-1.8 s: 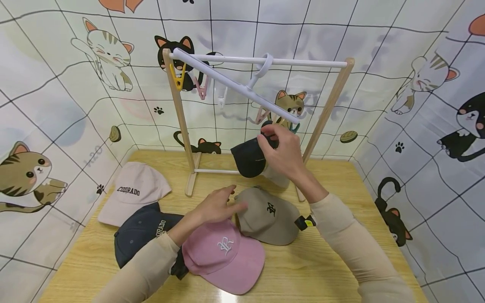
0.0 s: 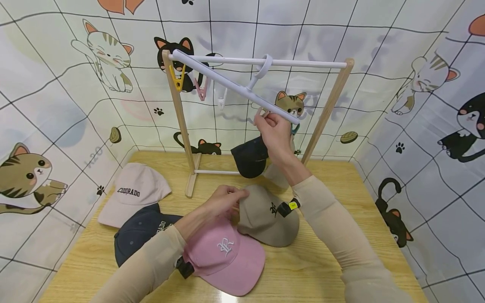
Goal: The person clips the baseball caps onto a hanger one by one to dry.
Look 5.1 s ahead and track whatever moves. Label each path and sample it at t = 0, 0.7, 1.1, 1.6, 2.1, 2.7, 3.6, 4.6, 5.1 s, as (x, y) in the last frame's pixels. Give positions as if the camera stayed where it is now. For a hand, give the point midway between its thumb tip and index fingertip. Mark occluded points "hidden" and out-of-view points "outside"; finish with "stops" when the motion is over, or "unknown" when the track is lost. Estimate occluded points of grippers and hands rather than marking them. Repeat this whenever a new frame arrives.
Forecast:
khaki baseball cap: (267, 215) (265, 218) (262, 218) (261, 217) (253, 214) (237, 202) (227, 182) (234, 167) (236, 172)
white hanger with clips: (238, 88) (237, 87) (237, 86) (238, 87) (240, 90) (243, 93) stops
left hand: (250, 197) (254, 195) (253, 196) (254, 197) (250, 193) (242, 177) (234, 153) (248, 140) (257, 140)

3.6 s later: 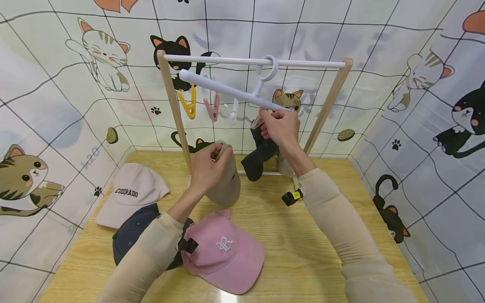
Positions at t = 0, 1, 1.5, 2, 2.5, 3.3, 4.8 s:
khaki baseball cap: (225, 181) (232, 166) (234, 171) (236, 175) (236, 176) (235, 176) (231, 175)
left hand: (232, 151) (246, 138) (255, 138) (260, 139) (260, 141) (262, 138) (261, 132)

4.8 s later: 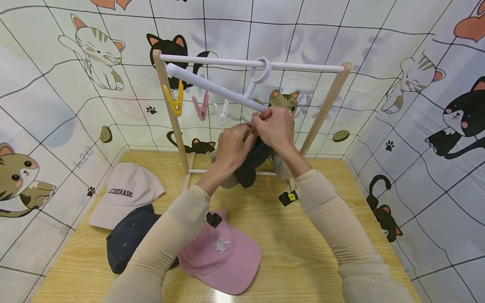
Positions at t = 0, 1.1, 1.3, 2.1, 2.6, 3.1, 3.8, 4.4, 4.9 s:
khaki baseball cap: (228, 175) (225, 170) (226, 170) (240, 141) (239, 139) (235, 144) (224, 156) stops
left hand: (258, 133) (255, 130) (254, 130) (254, 129) (249, 131) (237, 139) (211, 165) (199, 190) (203, 211)
right hand: (261, 119) (256, 119) (258, 119) (257, 125) (258, 129) (258, 130) (250, 131) (241, 130) (233, 128)

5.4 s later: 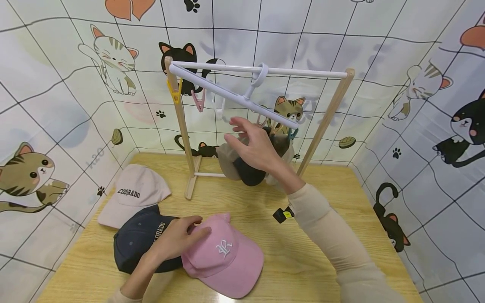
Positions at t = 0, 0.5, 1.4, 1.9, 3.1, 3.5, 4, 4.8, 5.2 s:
pink baseball cap: (223, 255) (223, 255) (224, 255) (226, 252) (229, 255) (229, 254) (229, 254) (227, 248) (221, 239)
left hand: (209, 227) (202, 236) (205, 228) (212, 219) (219, 220) (220, 219) (222, 219) (226, 214) (226, 207)
right hand: (230, 127) (226, 124) (223, 114) (219, 110) (211, 106) (214, 106) (216, 104) (224, 113) (226, 114)

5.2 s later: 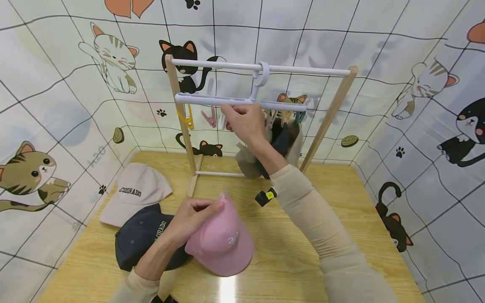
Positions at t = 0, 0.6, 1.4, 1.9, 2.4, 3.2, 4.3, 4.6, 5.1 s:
pink baseball cap: (221, 238) (219, 219) (205, 194) (201, 185) (204, 175) (215, 173) (227, 172) (227, 171) (228, 168)
left hand: (227, 207) (223, 191) (208, 162) (203, 151) (209, 147) (219, 143) (230, 141) stops
right hand: (227, 113) (226, 110) (228, 113) (228, 115) (229, 117) (230, 119) (233, 121) stops

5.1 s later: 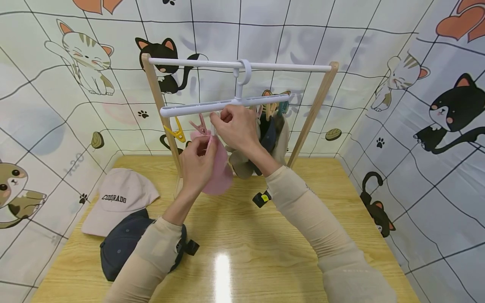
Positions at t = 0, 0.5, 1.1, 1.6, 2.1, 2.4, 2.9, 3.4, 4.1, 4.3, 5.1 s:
pink baseball cap: (216, 168) (217, 168) (217, 169) (218, 169) (220, 170) (221, 170) (220, 170) (215, 168) (207, 161) (208, 159) (202, 155)
white hanger with clips: (227, 104) (225, 104) (223, 105) (221, 105) (220, 105) (220, 105) (219, 105) (217, 104) (214, 101) stops
left hand: (217, 138) (219, 139) (219, 140) (218, 137) (218, 138) (218, 137) (215, 134) (214, 134) (212, 134) (208, 135) (183, 157)

